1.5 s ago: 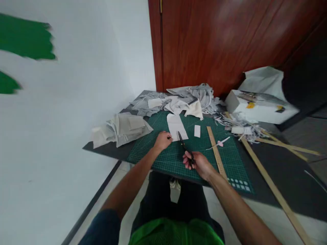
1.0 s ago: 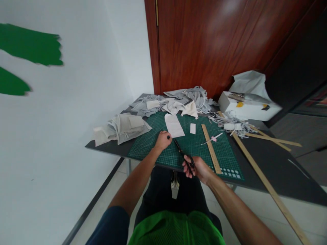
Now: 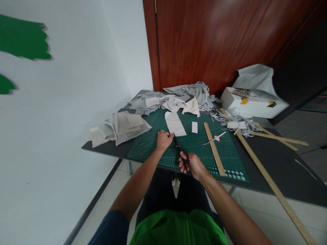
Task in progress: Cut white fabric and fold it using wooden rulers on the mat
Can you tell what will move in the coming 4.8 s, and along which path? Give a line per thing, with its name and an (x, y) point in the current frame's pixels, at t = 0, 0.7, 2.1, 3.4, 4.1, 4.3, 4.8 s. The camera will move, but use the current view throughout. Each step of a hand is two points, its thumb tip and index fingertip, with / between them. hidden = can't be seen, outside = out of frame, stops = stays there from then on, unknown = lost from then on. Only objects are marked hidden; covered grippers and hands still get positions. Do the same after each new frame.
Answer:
black scissors: (180, 150) (180, 150) (177, 144) (177, 141) (176, 139) stops
left hand: (171, 134)/(171, 139) (170, 135)/(171, 139) (169, 136)/(171, 139) (170, 136)/(171, 140) (169, 137)/(171, 140) (169, 136)/(171, 140) (166, 128)/(167, 128)
right hand: (179, 152)/(180, 160) (178, 152)/(180, 159) (174, 148)/(177, 155) (175, 143)/(177, 148) (175, 142)/(176, 146) stops

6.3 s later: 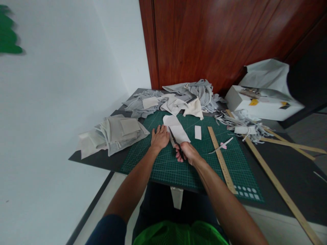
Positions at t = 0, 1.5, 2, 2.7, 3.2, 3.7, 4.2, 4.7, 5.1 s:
black scissors: (176, 142) (174, 139) (174, 137) (175, 138) (186, 140) (185, 145) (181, 149) (180, 150) (177, 146)
large white fabric piece: (177, 130) (175, 128) (176, 128) (176, 128) (176, 131) (182, 144) stops
right hand: (174, 147)/(176, 151) (173, 142)/(173, 146) (172, 141)/(173, 144) (174, 142)/(174, 145) (181, 143)/(184, 149) (182, 146)/(184, 152) (180, 152)/(181, 160) (178, 152)/(178, 160) (175, 148)/(176, 155)

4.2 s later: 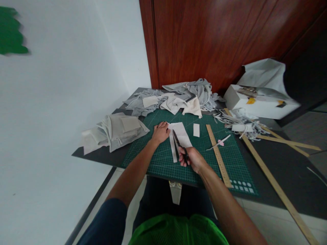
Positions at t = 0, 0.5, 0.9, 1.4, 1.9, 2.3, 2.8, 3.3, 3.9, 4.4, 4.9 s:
black scissors: (179, 145) (178, 146) (176, 143) (175, 142) (175, 141) (175, 140) (177, 140) (197, 134) stops
large white fabric piece: (181, 139) (181, 139) (180, 139) (180, 138) (181, 138) (181, 138) (182, 137) (184, 140) (182, 136) (179, 131) (178, 125)
long tapered white fabric strip: (172, 145) (173, 145) (172, 144) (173, 144) (173, 144) (172, 144) (172, 144) (172, 143) (165, 139) stops
small white fabric rectangle: (196, 130) (196, 130) (196, 130) (196, 130) (196, 130) (196, 130) (196, 130) (196, 130) (196, 130) (196, 130) (202, 121)
left hand: (168, 130)/(169, 125) (168, 129)/(170, 126) (168, 129)/(170, 126) (168, 129)/(170, 126) (168, 129)/(170, 126) (168, 129)/(170, 125) (168, 129)/(170, 125) (169, 135)/(170, 133) (179, 137)/(179, 133) (175, 131)/(175, 127) (177, 132)/(179, 129)
right hand: (179, 148)/(179, 155) (176, 148)/(176, 156) (174, 144)/(175, 151) (173, 145)/(174, 151) (172, 143)/(174, 148) (172, 142)/(174, 147) (175, 142)/(177, 147) (195, 136)/(196, 141) stops

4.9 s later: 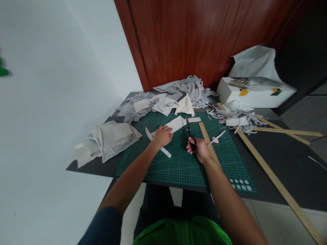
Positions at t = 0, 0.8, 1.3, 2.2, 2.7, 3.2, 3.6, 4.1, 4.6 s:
black scissors: (190, 135) (182, 142) (176, 152) (178, 166) (175, 163) (173, 162) (172, 162) (171, 160) (170, 159)
small white fabric rectangle: (194, 120) (187, 119) stops
left hand: (170, 134)/(173, 131) (163, 133)/(164, 127) (165, 144)/(166, 145) (164, 145)/(167, 141) (163, 143)/(165, 145) stops
right hand: (188, 137)/(188, 144) (181, 145)/(184, 150) (174, 156)/(178, 163) (178, 167)/(180, 178) (175, 166)/(179, 177) (173, 165)/(176, 176) (170, 163)/(173, 174) (169, 164)/(172, 173) (168, 163)/(171, 171)

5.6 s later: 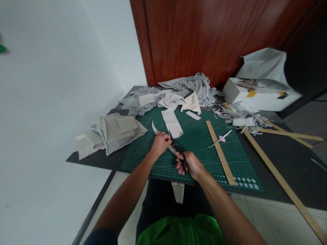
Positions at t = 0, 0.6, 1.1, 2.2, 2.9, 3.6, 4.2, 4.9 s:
black scissors: (176, 148) (176, 147) (175, 145) (174, 142) (173, 139) (172, 137) (171, 133) (180, 135)
left hand: (168, 139)/(170, 142) (168, 140)/(169, 143) (169, 140)/(169, 143) (168, 141)/(169, 143) (168, 141)/(168, 144) (169, 141)/(168, 144) (169, 141)/(168, 144) (163, 137)/(163, 137)
right hand: (175, 153)/(177, 160) (175, 151)/(177, 157) (174, 151)/(176, 156) (173, 147)/(174, 152) (171, 142)/(173, 148) (171, 140)/(172, 144) (171, 136)/(171, 140) (178, 139)/(180, 144)

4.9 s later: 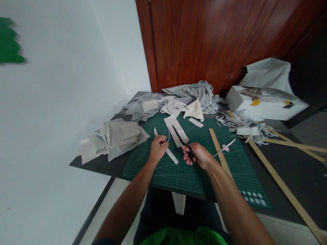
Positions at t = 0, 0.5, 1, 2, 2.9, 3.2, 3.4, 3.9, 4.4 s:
black scissors: (183, 143) (184, 130) (199, 148) (186, 163) (181, 158) (181, 157) (181, 157) (181, 156) (180, 153)
large white fabric piece: (176, 131) (175, 132) (187, 151) (187, 150) (185, 148) stops
thin white fabric sliver: (169, 137) (169, 136) (173, 142) (173, 143) (173, 143) (172, 142) stops
left hand: (165, 143)/(166, 144) (169, 145)/(170, 146) (175, 142)/(173, 147) (171, 144)/(174, 147) stops
right hand: (180, 147)/(183, 152) (182, 143)/(184, 144) (196, 161)/(199, 167) (186, 163)/(186, 174) (180, 160)/(180, 169) (179, 160)/(180, 168) (179, 161)/(180, 167) (178, 158)/(180, 164) (179, 156)/(180, 162)

